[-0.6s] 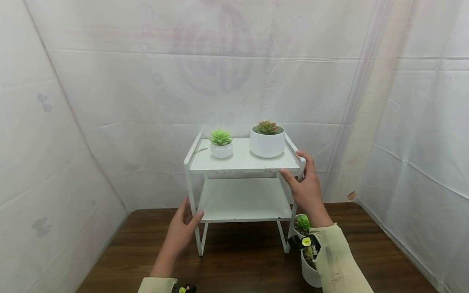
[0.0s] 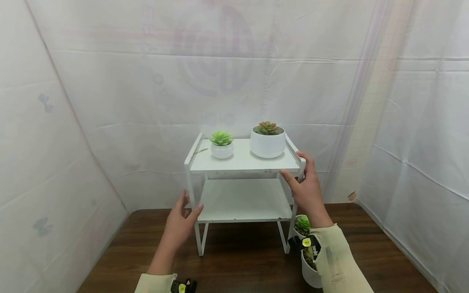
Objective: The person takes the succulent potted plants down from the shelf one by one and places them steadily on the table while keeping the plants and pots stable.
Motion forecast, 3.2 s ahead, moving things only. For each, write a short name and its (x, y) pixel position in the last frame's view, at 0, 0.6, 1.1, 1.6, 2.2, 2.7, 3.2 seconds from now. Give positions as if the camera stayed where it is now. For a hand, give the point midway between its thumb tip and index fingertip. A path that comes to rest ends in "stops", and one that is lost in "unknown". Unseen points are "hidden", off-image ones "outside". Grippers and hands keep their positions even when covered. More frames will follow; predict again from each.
left hand: (187, 198) (185, 187) (181, 177) (180, 167) (183, 159) (192, 155) (201, 152)

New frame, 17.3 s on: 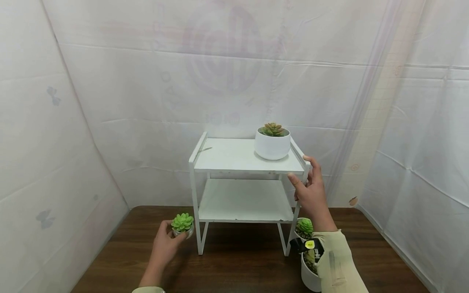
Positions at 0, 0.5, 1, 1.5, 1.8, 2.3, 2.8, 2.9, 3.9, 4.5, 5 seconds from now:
small green succulent in a white pot: (182, 225) (184, 230) (185, 232) (186, 235) (187, 237) stops
left hand: (174, 228) (176, 231) (178, 234) (179, 237) (179, 238) (181, 240) (181, 242) (180, 242) (178, 243) stops

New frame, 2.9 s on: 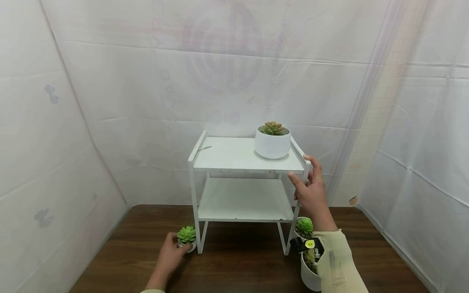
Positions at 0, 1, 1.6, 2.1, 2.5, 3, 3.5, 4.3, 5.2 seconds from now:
left hand: (180, 241) (178, 242) (177, 243) (176, 242) (175, 241) (174, 236) (173, 231) (173, 224) (172, 218)

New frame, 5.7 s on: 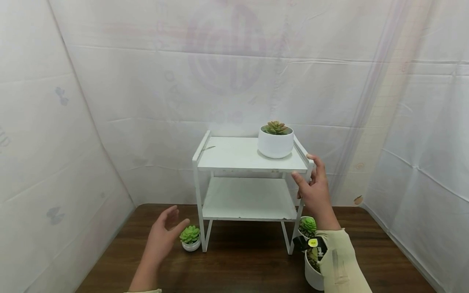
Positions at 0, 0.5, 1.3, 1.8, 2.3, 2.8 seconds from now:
left hand: (176, 212) (176, 210) (176, 211) (175, 210) (178, 204) (188, 194)

